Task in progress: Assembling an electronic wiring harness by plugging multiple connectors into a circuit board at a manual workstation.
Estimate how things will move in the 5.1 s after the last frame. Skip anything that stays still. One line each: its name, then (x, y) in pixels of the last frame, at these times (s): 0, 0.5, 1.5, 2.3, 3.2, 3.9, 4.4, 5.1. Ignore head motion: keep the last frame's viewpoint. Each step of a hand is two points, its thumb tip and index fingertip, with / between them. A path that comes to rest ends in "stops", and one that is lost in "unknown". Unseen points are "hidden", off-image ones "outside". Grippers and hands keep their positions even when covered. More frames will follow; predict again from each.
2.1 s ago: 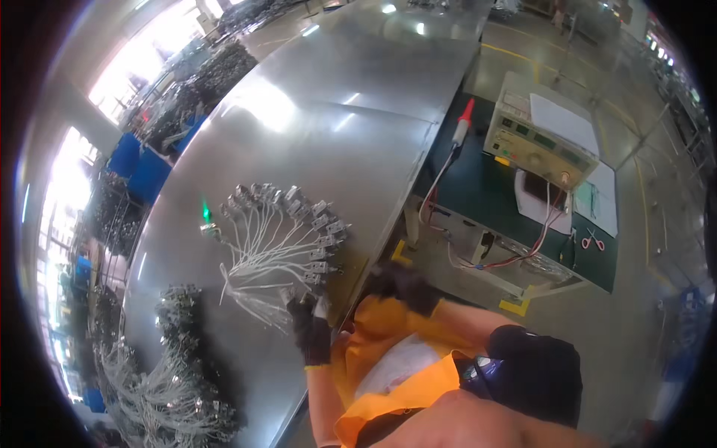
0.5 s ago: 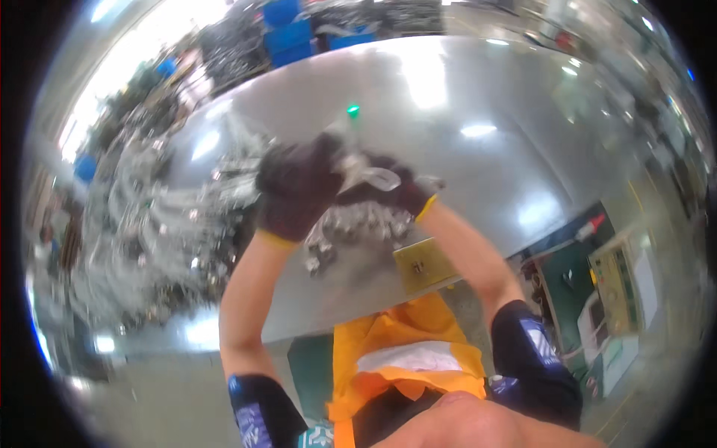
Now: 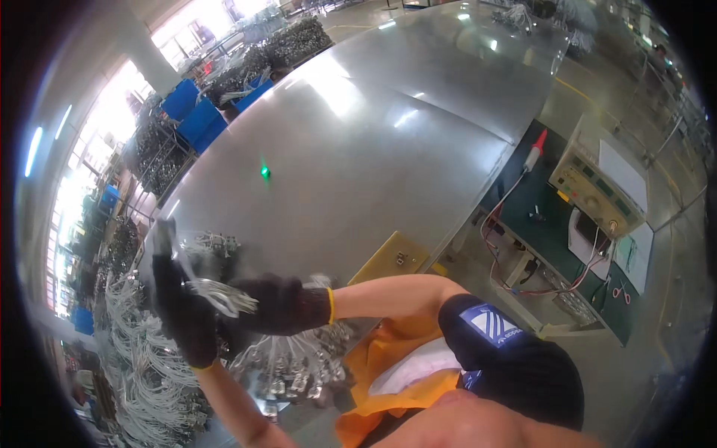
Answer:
bundle of white wires with metal connectors: (274, 342) (447, 99) hidden hidden hidden hidden hidden hidden
bundle of white wires with metal connectors: hidden hidden (233, 238) (280, 272) (315, 255) (279, 296) (297, 296) (294, 301)
left hand: (203, 257)/(161, 227) (303, 297)/(293, 275) (209, 220)/(197, 222) (224, 289)/(210, 278) (276, 299)/(238, 286) (320, 292)/(311, 277) (305, 278)/(299, 271) (330, 258)/(335, 256)
right hand: (232, 321)/(222, 296) (484, 66)/(469, 50) (466, 168)/(469, 157) (239, 231)/(231, 242) (269, 204)/(260, 208) (300, 305)/(289, 288) (361, 205)/(354, 202) (374, 199)/(366, 199)

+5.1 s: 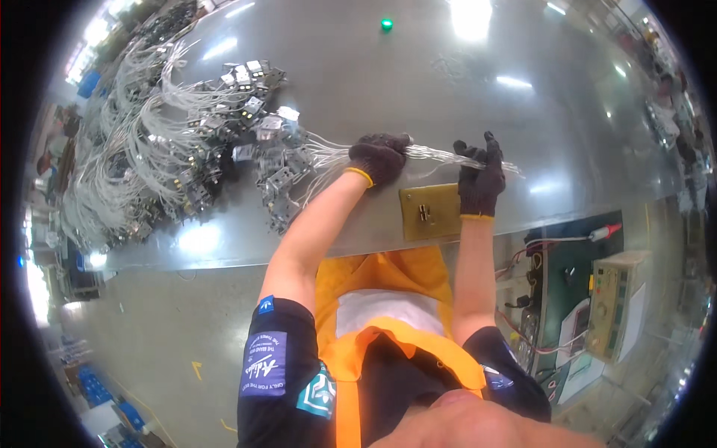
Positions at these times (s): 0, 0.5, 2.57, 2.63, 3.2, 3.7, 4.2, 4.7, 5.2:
bundle of white wires with metal connectors: (325, 160) (301, 183) (348, 156) (348, 156) (348, 156) (330, 159) (325, 146) (327, 140) (326, 148)
left hand: (402, 151)/(405, 151) (397, 185)/(401, 177) (313, 221)/(310, 201) (311, 222)/(307, 202) (341, 131)/(345, 102) (347, 200)/(355, 179) (308, 158)/(306, 132) (368, 206)/(369, 173) (364, 224)/(375, 193)
right hand: (493, 142)/(485, 135) (372, 125)/(369, 108) (390, 373)/(363, 361) (380, 374)/(352, 363) (346, 366)/(324, 357) (364, 89)/(362, 85) (378, 83)/(379, 80) (524, 386)/(530, 367) (431, 154)/(434, 142)

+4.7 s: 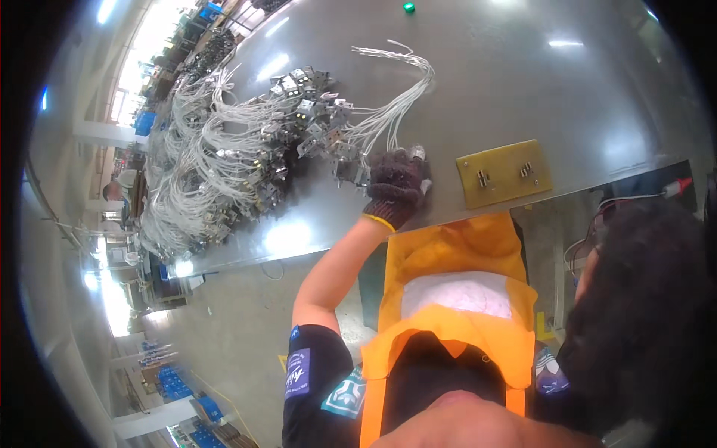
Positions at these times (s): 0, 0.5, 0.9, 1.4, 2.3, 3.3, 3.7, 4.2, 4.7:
bundle of white wires with metal connectors: (372, 125) (371, 132) (389, 135) (381, 133) (381, 131) (390, 133) (395, 136) (376, 125) (376, 121)
small yellow-handled screwdriver: hidden (482, 103) (447, 75) (433, 156) (409, 177) (414, 175) (488, 115) (488, 105) (496, 183)
left hand: (424, 181)/(418, 149) (422, 199)/(426, 167) (439, 220)/(457, 207) (372, 200)/(374, 171) (376, 191)/(369, 163) (395, 231)/(381, 194) (424, 228)/(420, 197) (430, 214)/(435, 186) (472, 182)/(459, 152)
right hand: (570, 363)/(575, 338) (469, 118)/(472, 106) (433, 78)/(439, 76) (419, 164)/(415, 154) (407, 188)/(396, 173) (413, 194)/(395, 175) (470, 118)/(471, 105) (471, 108)/(468, 99) (499, 193)/(491, 182)

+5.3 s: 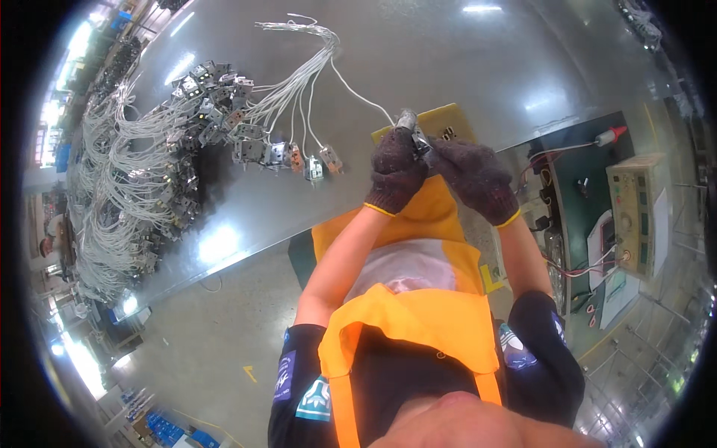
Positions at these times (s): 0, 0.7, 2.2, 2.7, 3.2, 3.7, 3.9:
bundle of white wires with metal connectors: (286, 106) (283, 105) (296, 99) stops
left hand: (429, 151)/(410, 117) (430, 145)/(421, 115) (414, 147)/(390, 118) (425, 148)/(415, 116) (430, 144)/(421, 131) (430, 140)/(419, 127) (430, 139)/(419, 124)
right hand: (436, 161)/(427, 138) (445, 160)/(438, 146) (442, 160)/(432, 134) (440, 158)/(428, 141) (439, 156)/(437, 151) (439, 156)/(435, 147) (441, 161)/(438, 152)

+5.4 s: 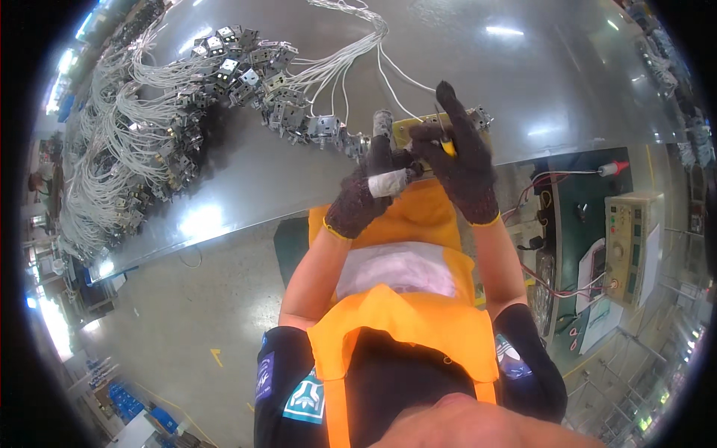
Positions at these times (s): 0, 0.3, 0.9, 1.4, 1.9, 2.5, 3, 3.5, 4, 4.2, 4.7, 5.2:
bundle of white wires with metal connectors: (319, 76) (319, 76) (319, 76) (319, 76) (319, 76) (320, 74) (326, 66) (345, 76) stops
small yellow-handled screwdriver: (446, 141) (464, 174) (495, 173) (473, 180) (444, 161) (437, 144) (462, 120) (461, 135) hidden hidden hidden hidden
left hand: (408, 179)/(377, 120) (414, 165)/(440, 142) (427, 174)/(430, 135) (384, 149)/(385, 118) (418, 192)/(385, 121) (361, 154)/(375, 121) (389, 138)/(387, 107) (435, 148)/(415, 114) (444, 149)/(434, 115) (444, 149)/(436, 117) (440, 143)/(436, 119) (437, 132)/(421, 98)
right hand: (416, 154)/(436, 97) (431, 171)/(455, 122) (464, 167)/(491, 130) (448, 180)/(462, 143) (428, 160)/(432, 123) (420, 149)/(421, 124) (449, 124)/(456, 97) (467, 143)/(460, 125) (448, 154)/(446, 144) (452, 161)/(453, 160) (452, 161)/(454, 159) (429, 145)/(436, 116)

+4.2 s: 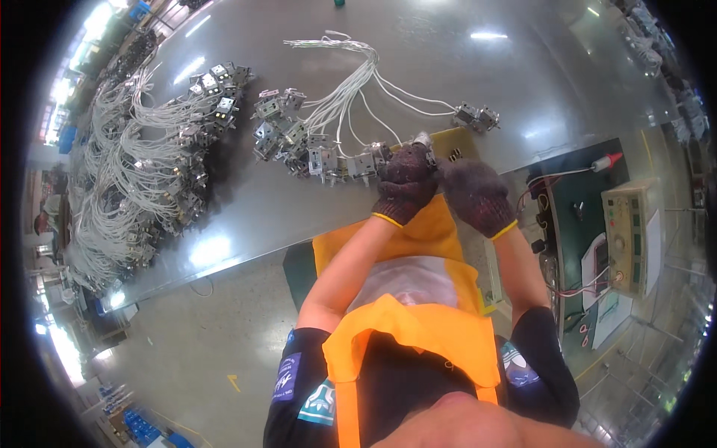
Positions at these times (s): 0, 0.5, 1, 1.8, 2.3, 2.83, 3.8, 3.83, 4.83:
bundle of white wires with metal connectors: (334, 110) (335, 107) (336, 107) (314, 97) (338, 103) (336, 105) (336, 102) (335, 103) (348, 97)
left hand: (436, 167)/(425, 137) (432, 160)/(426, 138) (427, 151)/(409, 120) (401, 155)/(386, 123) (421, 169)/(401, 131) (431, 168)/(423, 143) (439, 174)/(429, 147) (434, 172)/(426, 145) (424, 173)/(406, 149)
right hand: (444, 178)/(445, 177) (445, 178)/(447, 175) (421, 164)/(425, 136) (423, 125)/(424, 113) (453, 156)/(449, 131) (444, 179)/(439, 168) (446, 175)/(442, 166) (446, 175)/(441, 163) (441, 156)/(435, 138)

